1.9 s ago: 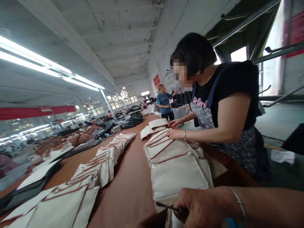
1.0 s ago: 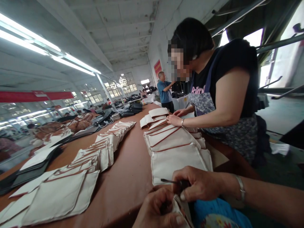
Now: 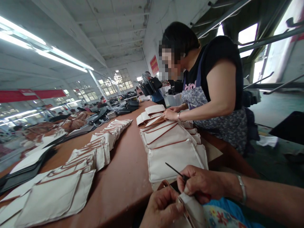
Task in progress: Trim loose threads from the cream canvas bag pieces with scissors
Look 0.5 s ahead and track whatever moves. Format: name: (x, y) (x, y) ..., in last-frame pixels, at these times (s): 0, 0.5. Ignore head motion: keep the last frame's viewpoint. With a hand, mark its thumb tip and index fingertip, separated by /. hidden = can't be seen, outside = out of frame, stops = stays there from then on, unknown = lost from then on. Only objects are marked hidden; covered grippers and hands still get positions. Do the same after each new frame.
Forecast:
small dark scissors: (181, 175) (179, 181)
right hand: (189, 196)/(184, 195) (188, 216)/(183, 198)

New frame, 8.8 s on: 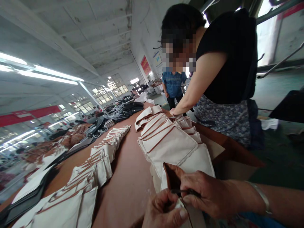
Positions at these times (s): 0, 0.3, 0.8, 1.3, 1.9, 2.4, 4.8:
small dark scissors: (186, 192) (183, 219) (177, 199) (187, 211) (188, 212) (189, 213) (171, 210)
cream canvas bag piece: (178, 190) (179, 206) outside outside outside outside outside
left hand: (183, 214)/(177, 208) (184, 220)/(178, 224) outside outside outside unknown
right hand: (187, 200)/(187, 202) (190, 220)/(186, 220) outside/(180, 219) outside outside outside outside

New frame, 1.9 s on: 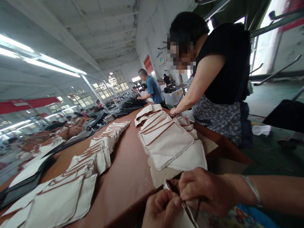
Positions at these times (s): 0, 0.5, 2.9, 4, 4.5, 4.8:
small dark scissors: (182, 183) (183, 184) (168, 186) (175, 176) (174, 179) (178, 179)
cream canvas bag piece: (184, 212) (188, 208) (175, 207) (184, 213) (183, 220) (181, 222)
right hand: (191, 204)/(190, 206) (184, 197)/(188, 196) outside/(167, 201) (176, 199)/(175, 194) (180, 204)/(175, 201) (182, 206)/(177, 203)

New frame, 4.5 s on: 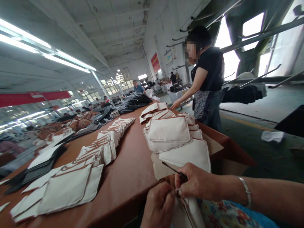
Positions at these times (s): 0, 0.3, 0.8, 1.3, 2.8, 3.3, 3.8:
small dark scissors: (179, 173) (182, 173) (185, 178) (188, 183) (128, 154) (177, 105) (176, 131)
cream canvas bag piece: (185, 210) (184, 211) (187, 218) (189, 217) (128, 164) hidden hidden
cream canvas bag piece: (169, 130) (169, 130) (169, 130) (169, 130) (169, 130) (169, 130) (165, 138)
left hand: (173, 192)/(174, 203) (173, 191)/(173, 205) (184, 200)/(178, 213) (183, 209)/(176, 218) unknown
right hand: (183, 196)/(179, 193) (185, 197)/(180, 194) (195, 212)/(191, 216) (186, 202)/(196, 207) (131, 158)/(135, 155) (173, 107)/(177, 108) (175, 138)/(177, 135)

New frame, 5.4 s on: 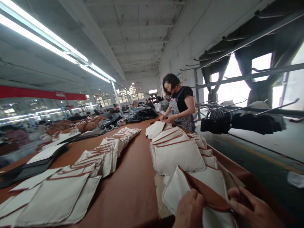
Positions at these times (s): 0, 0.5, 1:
small dark scissors: (239, 191) (181, 179) outside
cream canvas bag piece: (199, 201) (187, 211) outside
right hand: (229, 191)/(227, 188) (187, 200)/(183, 194) outside

